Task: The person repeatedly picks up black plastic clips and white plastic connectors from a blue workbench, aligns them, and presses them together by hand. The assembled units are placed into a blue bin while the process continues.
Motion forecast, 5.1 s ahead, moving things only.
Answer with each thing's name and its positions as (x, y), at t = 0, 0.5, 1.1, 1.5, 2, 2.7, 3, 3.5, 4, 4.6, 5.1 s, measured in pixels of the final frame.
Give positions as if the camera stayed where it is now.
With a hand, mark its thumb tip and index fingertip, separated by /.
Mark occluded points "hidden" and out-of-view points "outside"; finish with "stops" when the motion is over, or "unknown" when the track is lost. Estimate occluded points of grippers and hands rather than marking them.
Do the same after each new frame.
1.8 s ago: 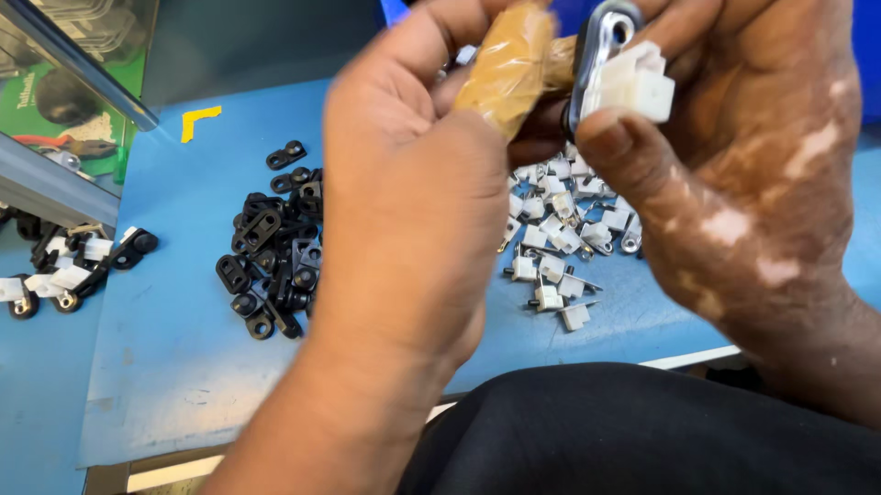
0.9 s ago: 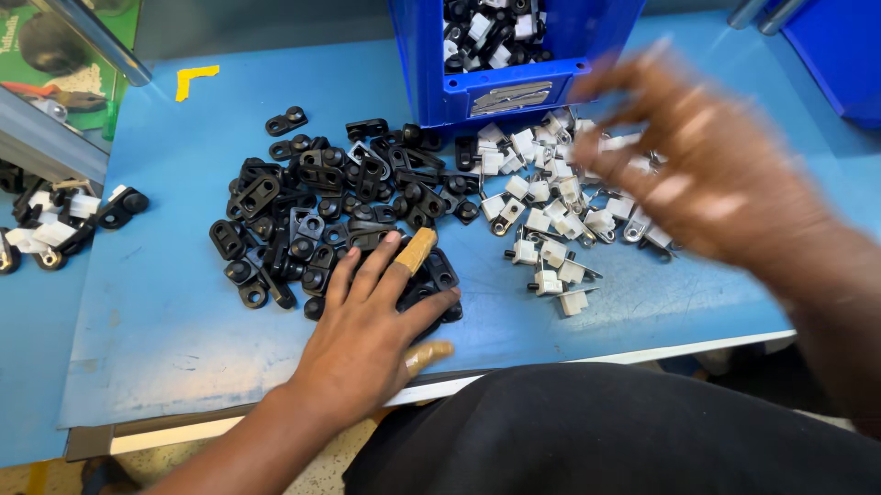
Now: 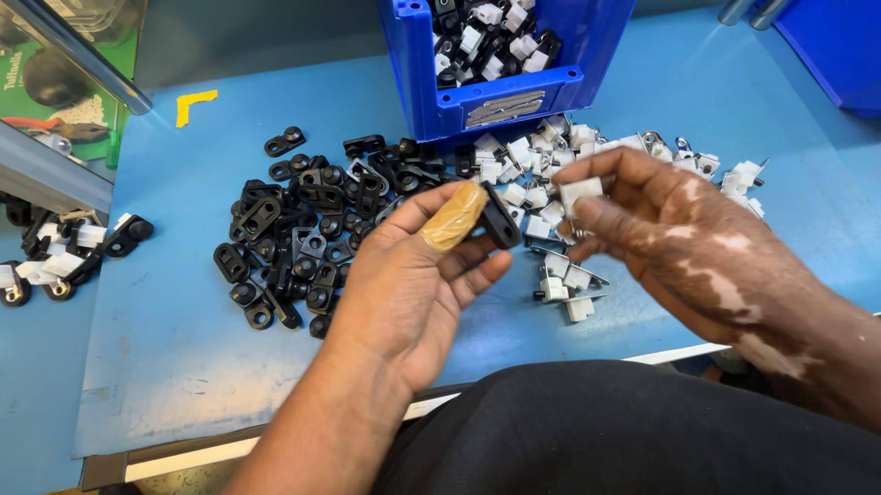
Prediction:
black plastic clip: (498, 217) (537, 164) (561, 184) (560, 170) (592, 148) (612, 130) (626, 170) (648, 125) (525, 42) hidden hidden
white connector with metal plate: (581, 198) (575, 172) (579, 159) (585, 157) (649, 111) (666, 135) (666, 166) (672, 150) (501, 54) hidden hidden
black plastic clip: hidden hidden hidden hidden hidden hidden hidden hidden hidden (494, 232) (560, 202)
white connector with metal plate: (555, 289) (555, 289) (555, 289) (555, 289) (555, 289) (555, 289) (555, 289) (555, 289) (555, 289) (560, 205) (608, 154)
left hand: (463, 202)/(471, 191) (507, 146)/(542, 171) (534, 180)/(526, 125) (550, 159)/(542, 92) (562, 123)/(549, 71) (599, 56)/outside (618, 125)/(621, 46) (608, 139)/(607, 59) (420, 334)/(412, 297) (471, 225)/(489, 203) (527, 174)/(560, 188)
right hand: (588, 192)/(565, 189) (587, 177)/(571, 132) (575, 183)/(587, 102) (579, 171)/(599, 121) (615, 144)/(632, 123) (647, 164)/(698, 77) (607, 197)/(712, 76) (567, 246)/(612, 162) (567, 195)/(590, 145) (568, 206)/(557, 196) (613, 183)/(605, 124)

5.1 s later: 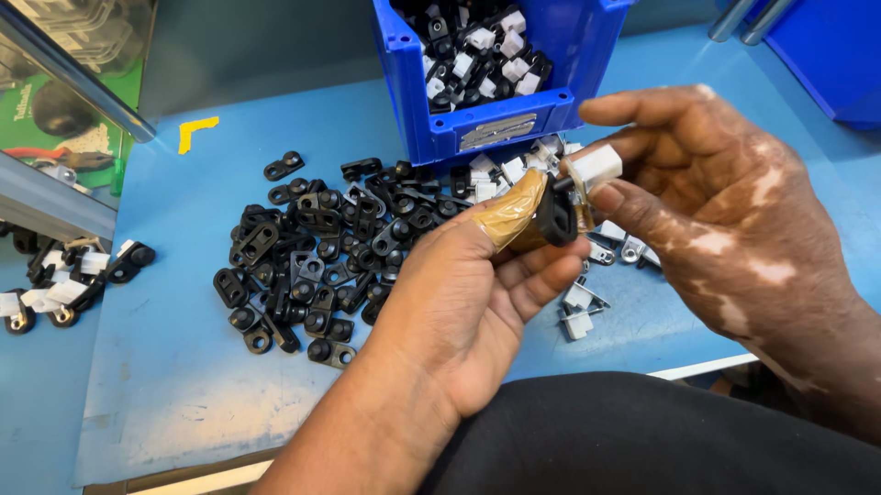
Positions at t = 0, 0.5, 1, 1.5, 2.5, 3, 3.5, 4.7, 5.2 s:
black plastic clip: (555, 212) (577, 174) (587, 195) (624, 137) (601, 82) (617, 115) (557, 162) hidden hidden
black plastic clip: hidden hidden hidden hidden hidden hidden hidden (391, 343) (449, 292)
white connector with metal plate: (577, 325) (577, 325) (577, 325) (577, 325) (577, 325) (577, 325) (577, 325) (577, 325) (577, 267)
left hand: (522, 185)/(554, 198) (543, 160)/(555, 152) (549, 194)/(543, 145) (569, 166)/(590, 100) (568, 120)/(563, 69) (570, 142)/(573, 80) (514, 190)/(517, 128) (416, 373)/(412, 329) (448, 255)/(450, 218)
right hand: (604, 193)/(595, 137) (607, 165)/(595, 120) (604, 179)/(646, 113) (677, 137)/(699, 102) (648, 104)/(651, 85) (579, 211)/(659, 119) (545, 226)/(606, 158) (627, 149)/(614, 124) (586, 264)/(577, 273)

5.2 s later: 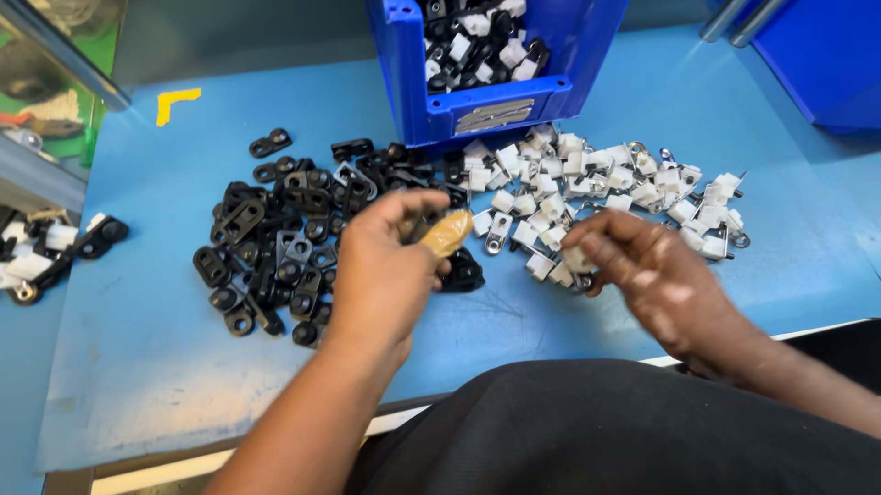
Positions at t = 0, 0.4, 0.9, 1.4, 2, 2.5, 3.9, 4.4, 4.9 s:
black plastic clip: (449, 279) (504, 233) (585, 181) (593, 163) (638, 157) hidden hidden (654, 136) (703, 105)
white connector with metal plate: (578, 257) (552, 205) (613, 153) (637, 166) (695, 80) (766, 83) (773, 108) (717, 151) (709, 157)
left hand: (448, 242)/(451, 203) (497, 201)/(513, 194) (524, 149)/(559, 176) (547, 163)/(577, 182) (586, 149)/(580, 108) (679, 124)/(665, 59) (635, 118)/(648, 51) (644, 109)/(636, 60) (623, 173)/(609, 104)
right hand: (586, 254)/(576, 264) (559, 227)/(561, 200) (620, 190)/(634, 138) (646, 176)/(652, 142) (664, 131)/(716, 60) (706, 128)/(757, 68) (688, 131)/(715, 84) (671, 206)/(723, 131) (643, 219)/(736, 133)

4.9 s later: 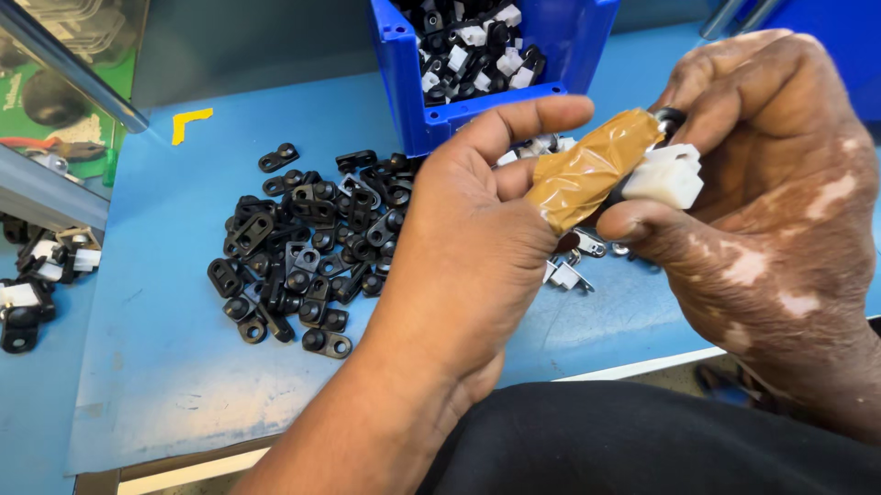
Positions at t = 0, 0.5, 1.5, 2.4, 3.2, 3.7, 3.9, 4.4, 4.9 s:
black plastic clip: (663, 124) (564, 17) hidden hidden hidden hidden hidden hidden hidden
white connector with metal plate: (663, 177) (552, 51) hidden hidden hidden hidden hidden hidden hidden
black plastic clip: hidden hidden hidden (585, 215) (617, 177) (585, 199) (589, 177) (600, 113) (633, 113)
white connector with metal plate: hidden hidden (496, 310) (655, 176) (614, 120) (624, 130) (655, 99) (691, 73) (753, 61)
left hand: (595, 189)/(581, 121) (473, 268)/(455, 232) (423, 244)/(428, 204) (549, 203)/(575, 200) (591, 156)/(600, 106) (560, 169)/(572, 92) (583, 133)/(582, 81) (567, 107)/(534, 46) (612, 63)/outside
right hand: (609, 236)/(697, 150) (583, 182)/(627, 100) (511, 336)/(494, 297) (640, 208)/(650, 160) (628, 144)/(615, 106) (605, 165)/(647, 93) (624, 139)/(670, 81) (649, 106)/(683, 77) (685, 57)/(687, 59)

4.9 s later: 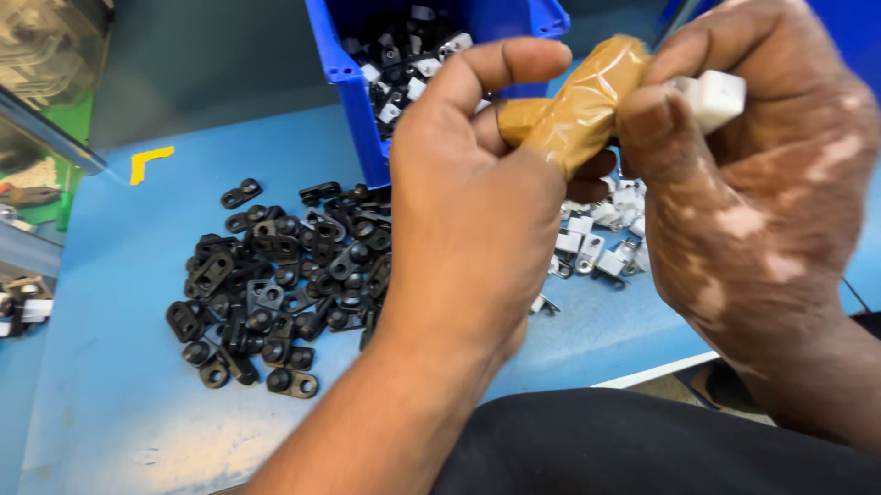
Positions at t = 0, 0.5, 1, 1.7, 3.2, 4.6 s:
black plastic clip: (608, 145) (638, 145) (597, 140) (554, 136) hidden hidden
white connector with metal plate: (710, 100) (681, 157) (575, 200) (583, 128) hidden hidden
black plastic clip: hidden hidden hidden hidden (528, 214) (587, 136)
white connector with metal plate: hidden hidden hidden hidden (561, 185) (635, 100)
left hand: (585, 102)/(565, 30) (617, 115)/(591, 35) (538, 179)/(523, 106) (462, 212)/(465, 198) (492, 197)/(518, 196) (565, 122)/(572, 58)
right hand: (650, 99)/(653, 97) (662, 196)/(705, 123) (554, 229)/(608, 153) (599, 161)/(609, 119) (567, 206)/(564, 168) (619, 139)/(656, 81)

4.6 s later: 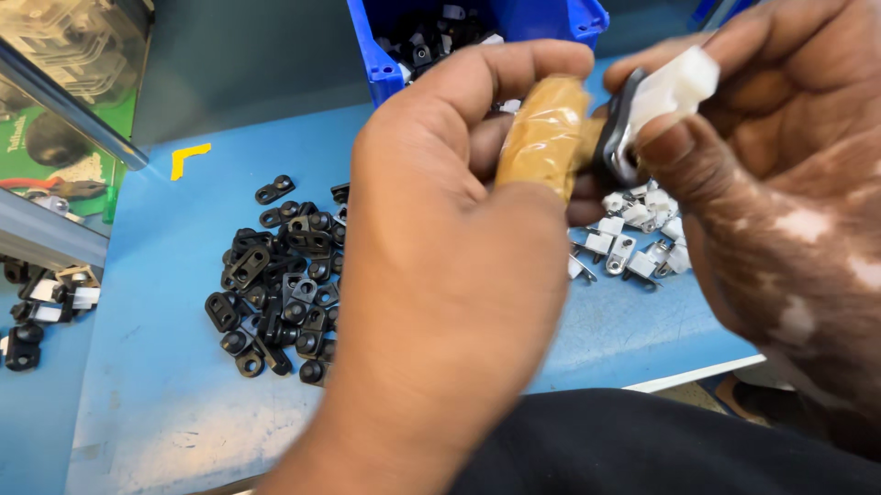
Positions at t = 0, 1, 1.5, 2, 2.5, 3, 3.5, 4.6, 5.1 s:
black plastic clip: (617, 131) hidden hidden hidden (584, 159) (594, 144) hidden hidden hidden
white connector with metal plate: (672, 91) (741, 37) (602, 162) (608, 200) (600, 194) (612, 187) hidden hidden hidden
black plastic clip: hidden hidden hidden hidden hidden hidden hidden (517, 217) (539, 183)
white connector with metal plate: hidden hidden hidden hidden hidden hidden hidden (545, 181) (572, 170)
left hand: (593, 116)/(601, 43) (571, 92)/(553, 40) (539, 126)/(540, 47) (535, 175)/(539, 135) (577, 86)/(564, 79) (532, 220)/(508, 155) (484, 280)/(464, 262) (490, 200)/(516, 197) (486, 183)/(529, 194)
right hand: (653, 134)/(696, 70) (666, 65)/(677, 54) (595, 199)/(635, 132) (556, 250)/(647, 153) (577, 249)/(681, 105) (545, 248)/(610, 126) (523, 245)/(519, 209) (546, 212)/(557, 170) (587, 176)/(589, 149)

